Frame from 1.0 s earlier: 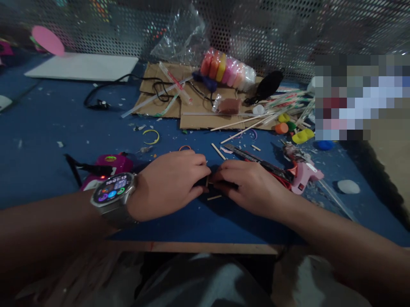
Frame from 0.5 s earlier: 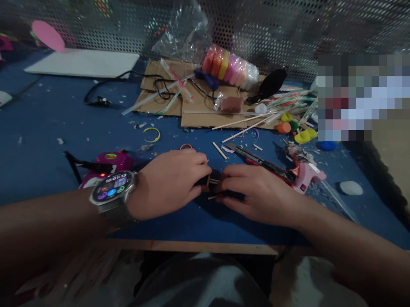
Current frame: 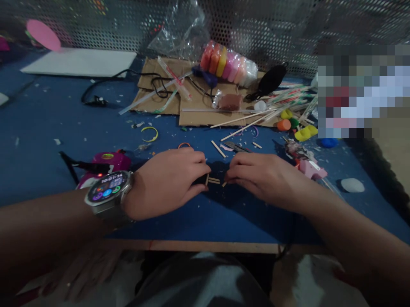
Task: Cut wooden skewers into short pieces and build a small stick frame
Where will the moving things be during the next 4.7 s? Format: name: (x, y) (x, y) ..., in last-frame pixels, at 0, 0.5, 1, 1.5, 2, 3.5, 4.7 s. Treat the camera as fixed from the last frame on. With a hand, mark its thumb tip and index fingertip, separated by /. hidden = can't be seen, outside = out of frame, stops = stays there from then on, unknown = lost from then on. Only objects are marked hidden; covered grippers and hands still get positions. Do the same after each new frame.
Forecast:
left hand: (204, 186)/(206, 178) (204, 186)/(204, 179) (205, 187)/(206, 177) (204, 186)/(206, 178) (204, 186)/(205, 178) (210, 181)/(209, 181) (207, 178)/(206, 183)
right hand: (232, 178)/(225, 184) (227, 185)/(221, 178) (227, 190)/(226, 176) (226, 188)/(224, 179) (225, 188)/(223, 180) (223, 188)/(223, 180) (221, 191)/(223, 182)

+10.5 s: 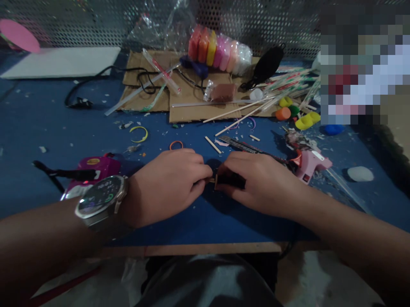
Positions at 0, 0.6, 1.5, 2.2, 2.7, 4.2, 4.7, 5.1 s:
red and black utility knife: (258, 153) (258, 153) (258, 153) (258, 153) (258, 153) (278, 218) (250, 223) (241, 223)
left hand: (203, 179)/(205, 182) (204, 179)/(205, 183) (207, 179)/(207, 181) (198, 170)/(204, 169) (203, 180)/(208, 182) (207, 190)/(205, 189) (205, 189)/(207, 192) (206, 190)/(207, 196)
right hand: (221, 185)/(221, 179) (221, 185)/(221, 179) (222, 179)/(221, 178) (229, 170)/(222, 173) (234, 161)/(227, 157) (271, 219)/(261, 201) (254, 229)/(235, 191) (243, 228)/(225, 190)

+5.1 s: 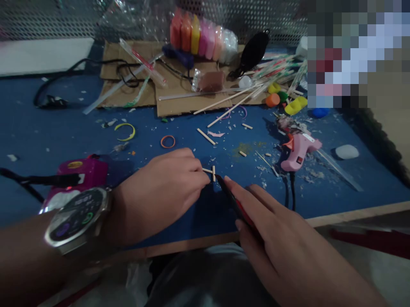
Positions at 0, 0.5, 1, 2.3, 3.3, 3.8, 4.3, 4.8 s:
red and black utility knife: (241, 211) (232, 211) (226, 212) (224, 210) (222, 213) (224, 216) (225, 220) (229, 224)
left hand: (202, 183)/(204, 189) (199, 184)/(197, 190) (201, 184)/(192, 196) (198, 180)/(195, 190) (196, 182)/(197, 191) (197, 183)/(198, 191) (197, 182)/(197, 191) (196, 181)/(195, 191)
right hand: (244, 215)/(222, 180) (238, 222)/(215, 181) (235, 224)/(211, 182) (227, 220)/(209, 182) (222, 219)/(207, 182) (221, 220)/(207, 182) (222, 222)/(208, 182) (230, 230)/(213, 188)

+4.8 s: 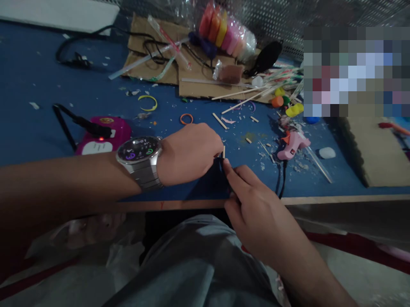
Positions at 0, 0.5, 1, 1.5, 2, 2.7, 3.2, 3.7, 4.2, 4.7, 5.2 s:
red and black utility knife: (232, 191) (234, 188) (228, 183) (227, 183) (232, 182) (235, 184) (233, 184) (230, 182) stops
right hand: (233, 194)/(221, 162) (232, 191)/(220, 158) (227, 185)/(218, 154) (227, 184)/(216, 157) (233, 185)/(222, 155) (234, 186)/(223, 156) (232, 187)/(224, 155) stops

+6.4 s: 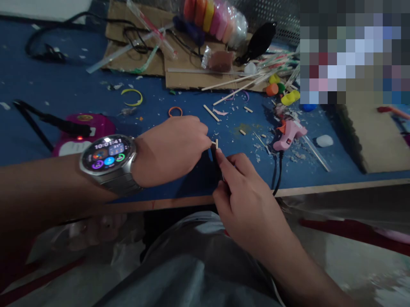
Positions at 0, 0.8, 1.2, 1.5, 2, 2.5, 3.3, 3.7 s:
right hand: (222, 182)/(214, 149) (222, 181)/(214, 149) (219, 179)/(211, 149) (222, 182)/(211, 156) (222, 184)/(213, 155) (222, 183)/(215, 152) (220, 182)/(212, 153) (214, 179)/(208, 151)

